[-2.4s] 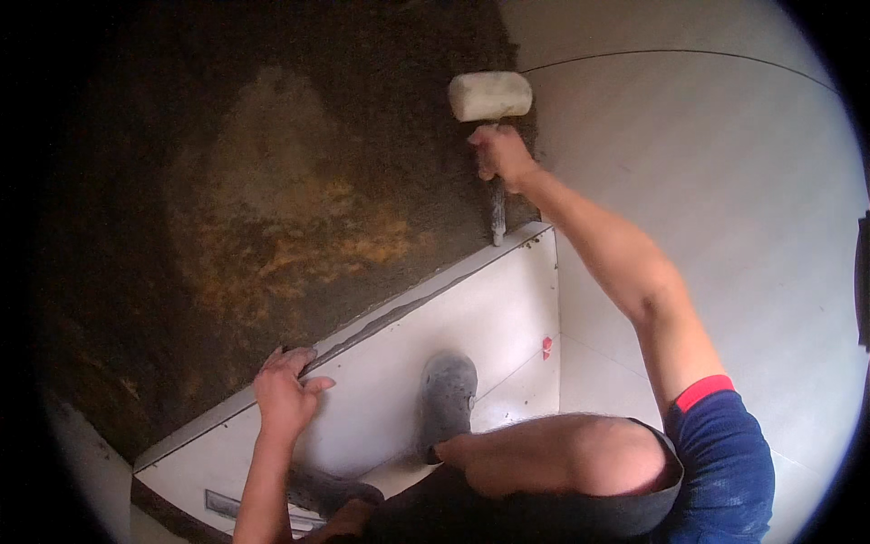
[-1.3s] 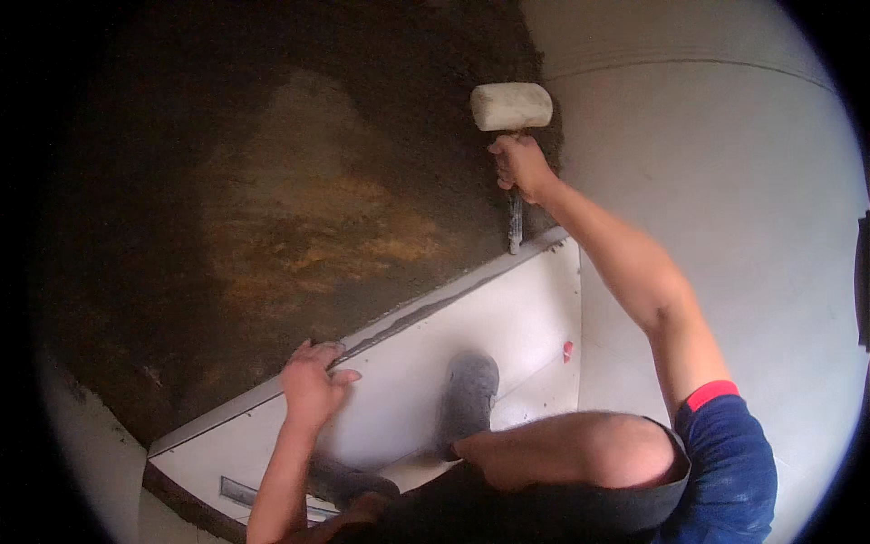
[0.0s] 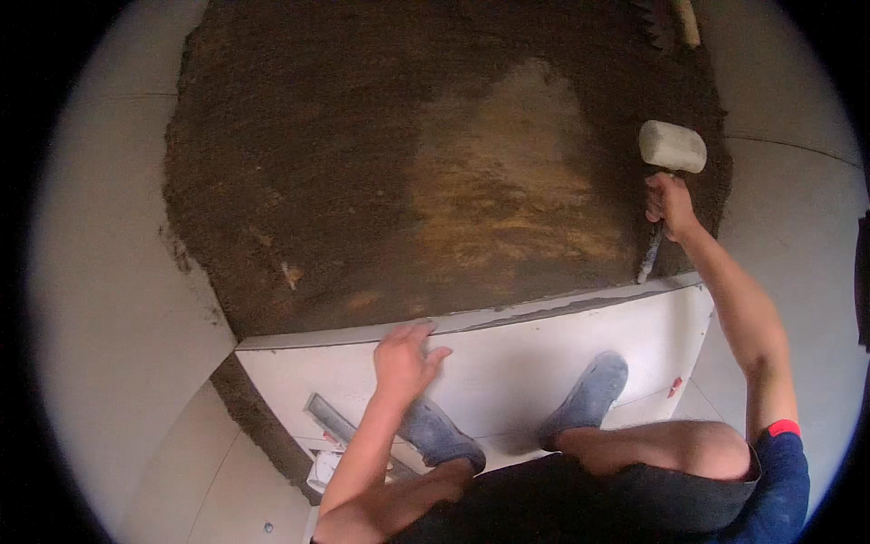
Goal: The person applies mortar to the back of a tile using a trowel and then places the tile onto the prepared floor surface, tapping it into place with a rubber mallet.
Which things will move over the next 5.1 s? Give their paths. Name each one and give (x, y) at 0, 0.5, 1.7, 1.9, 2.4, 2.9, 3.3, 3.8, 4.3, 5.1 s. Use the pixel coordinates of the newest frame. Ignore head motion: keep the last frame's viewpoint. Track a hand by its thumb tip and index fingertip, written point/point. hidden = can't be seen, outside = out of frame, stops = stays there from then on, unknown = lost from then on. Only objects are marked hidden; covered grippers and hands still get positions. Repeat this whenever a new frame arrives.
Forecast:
white-headed rubber mallet: (673, 148) (591, 149) (528, 149) (520, 147) (491, 152) (458, 156) (458, 162) (447, 108) (452, 128) (452, 128)
left hand: (449, 353)/(431, 328) (449, 350)/(432, 328) (388, 350)/(358, 327) (392, 349)/(361, 326) (364, 351)/(337, 326) (367, 354)/(337, 327) (370, 352)/(340, 328) (369, 349)/(341, 326) (372, 351)/(342, 327) (373, 340)/(349, 310)
right hand: (651, 176)/(656, 187) (567, 179)/(574, 189) (514, 187)/(523, 194) (507, 185)/(516, 194) (482, 189)/(486, 197) (446, 186)/(447, 196) (441, 194)/(442, 203) (476, 132)/(488, 138) (342, 243)/(340, 179) (284, 305)/(267, 278)

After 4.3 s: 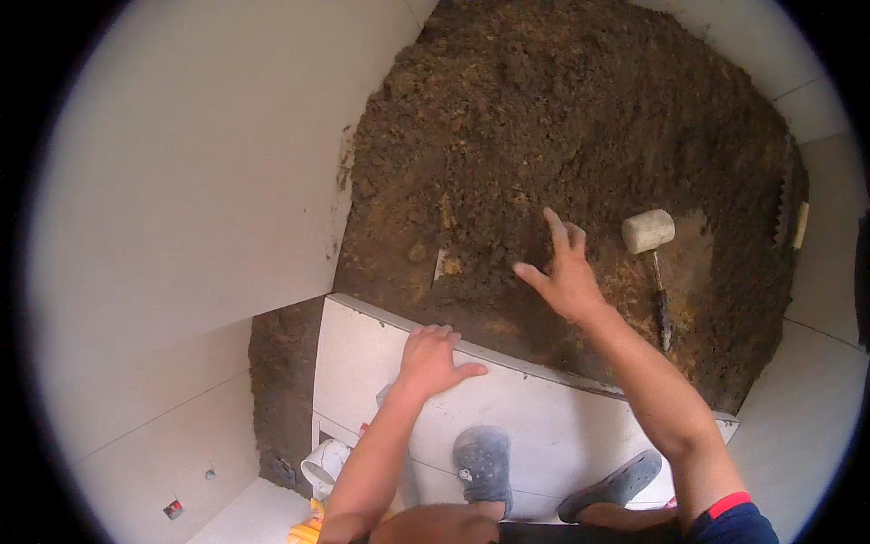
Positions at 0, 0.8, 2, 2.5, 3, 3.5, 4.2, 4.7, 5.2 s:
white-headed rubber mallet: (648, 231) (648, 231) (655, 227) (424, 258) (382, 241) (386, 271) (387, 266) (492, 229) (676, 350)
left hand: (485, 372)/(457, 337) (487, 363)/(474, 326) (490, 367)/(462, 341) (490, 368)/(460, 344) (490, 369)/(460, 345) (490, 366)/(463, 338) (488, 369)/(462, 340) (491, 367)/(462, 339) (518, 386)/(500, 357)
right hand: (528, 268)/(554, 216) (413, 287)/(411, 252) (666, 271)/(678, 271) (486, 296)/(486, 293) (442, 283)/(433, 263) (445, 298)/(433, 278) (443, 295)/(436, 282) (563, 274)/(548, 246) (704, 406)/(699, 388)

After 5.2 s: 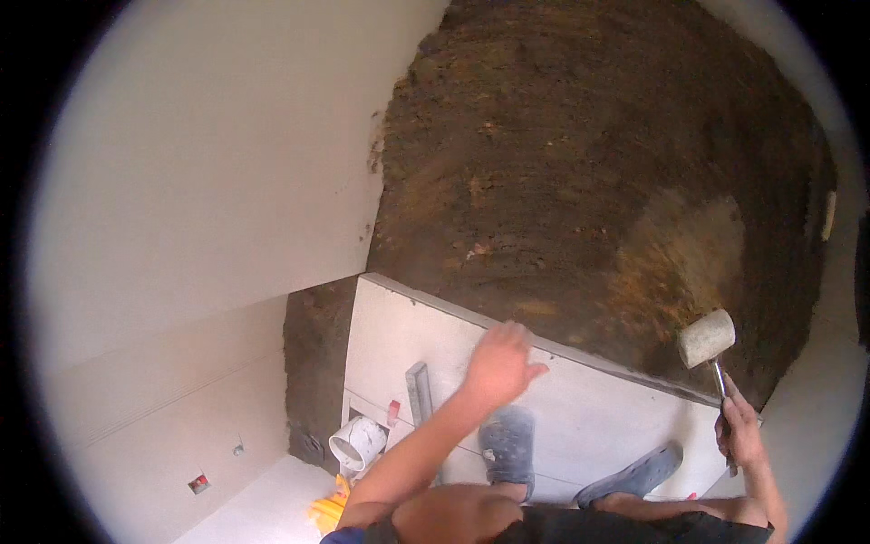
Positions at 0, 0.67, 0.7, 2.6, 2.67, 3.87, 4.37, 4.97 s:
white-headed rubber mallet: (705, 339) (710, 471) (707, 474) (812, 338) (813, 338) (797, 332) (790, 325) (797, 329)
left hand: (544, 369)/(528, 339) (583, 406)/(569, 404) (587, 404)/(574, 402) (710, 419)/(709, 403) (710, 422)/(709, 402) (718, 409)/(706, 393) stops
right hand: (730, 401)/(727, 381) (684, 491)/(683, 490) (682, 492)/(681, 491) (795, 344)/(790, 348) (796, 342)/(792, 345) (780, 337)/(775, 348) stops

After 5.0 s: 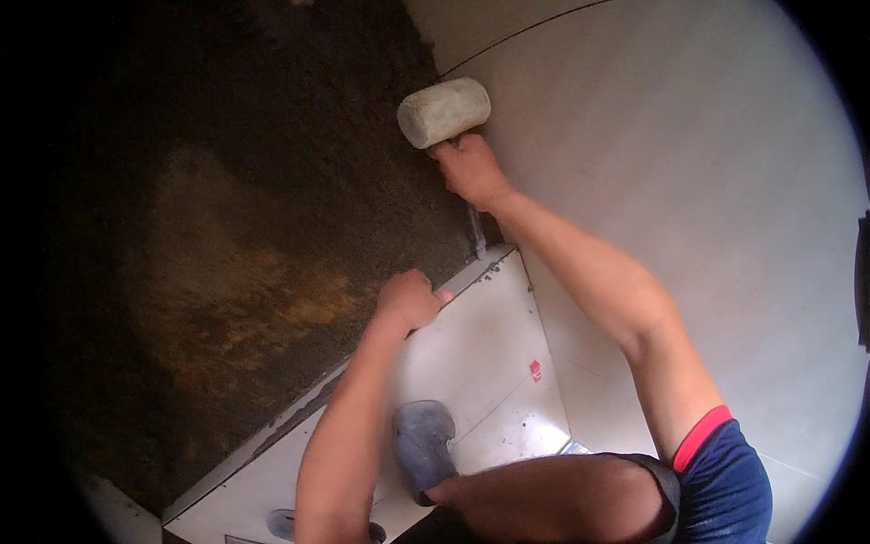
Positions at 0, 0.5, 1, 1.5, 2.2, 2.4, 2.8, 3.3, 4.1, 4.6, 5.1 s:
white-headed rubber mallet: (443, 113) (438, 123) (447, 120) (501, 205) (516, 350) (523, 347) (533, 339) (516, 333) (525, 313) (532, 305) (523, 44)
left hand: (447, 296)/(425, 297) (445, 297)/(422, 299) (445, 298)/(422, 298) (450, 300)/(430, 297) (437, 301)/(429, 301) (377, 266)/(368, 259) (124, 455)/(113, 417) (115, 497)/(106, 487) (256, 462)/(225, 443) (263, 459)/(227, 443) (260, 467)/(222, 452)
right hand: (432, 146)/(442, 165) (425, 156)/(440, 167) (434, 152)/(445, 172) (488, 254)/(489, 259) (512, 374)/(515, 374) (514, 374)/(521, 366) (503, 391)/(526, 396) (464, 356)/(474, 361) (518, 341)/(526, 338) (527, 328)/(530, 330) (485, 134)/(482, 145)

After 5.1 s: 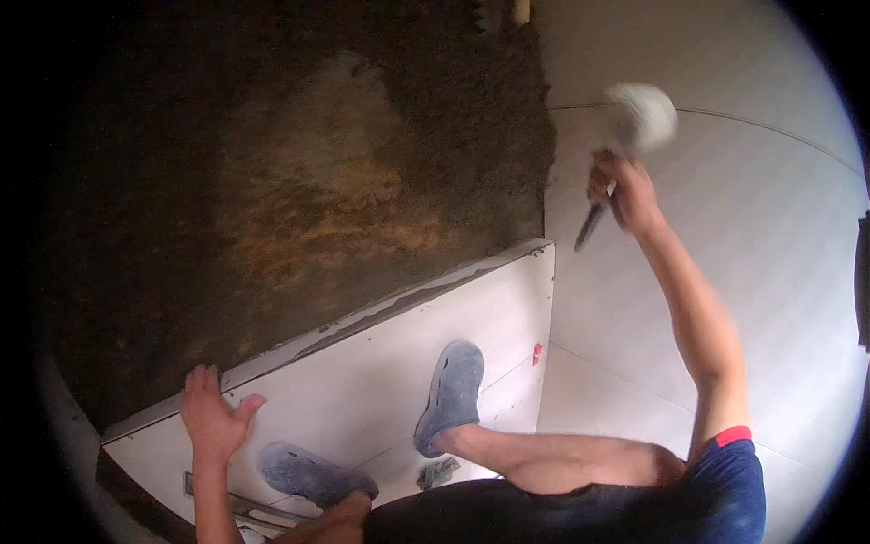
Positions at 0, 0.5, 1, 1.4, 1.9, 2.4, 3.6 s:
white-headed rubber mallet: (636, 120) (475, 127) (387, 134) (332, 144) (288, 153) (254, 163) (475, 77)
left hand: (261, 399)/(212, 372) (262, 397)/(211, 377) (264, 394)/(216, 374) (264, 392)/(218, 374) (268, 393)/(225, 380) (268, 385)/(232, 384) (254, 392)/(210, 378)
right hand: (603, 163)/(595, 168) (460, 160)/(461, 179) (374, 179)/(375, 201) (311, 196)/(314, 219) (276, 208)/(281, 230) (242, 225)/(246, 241) (451, 125)/(453, 140)

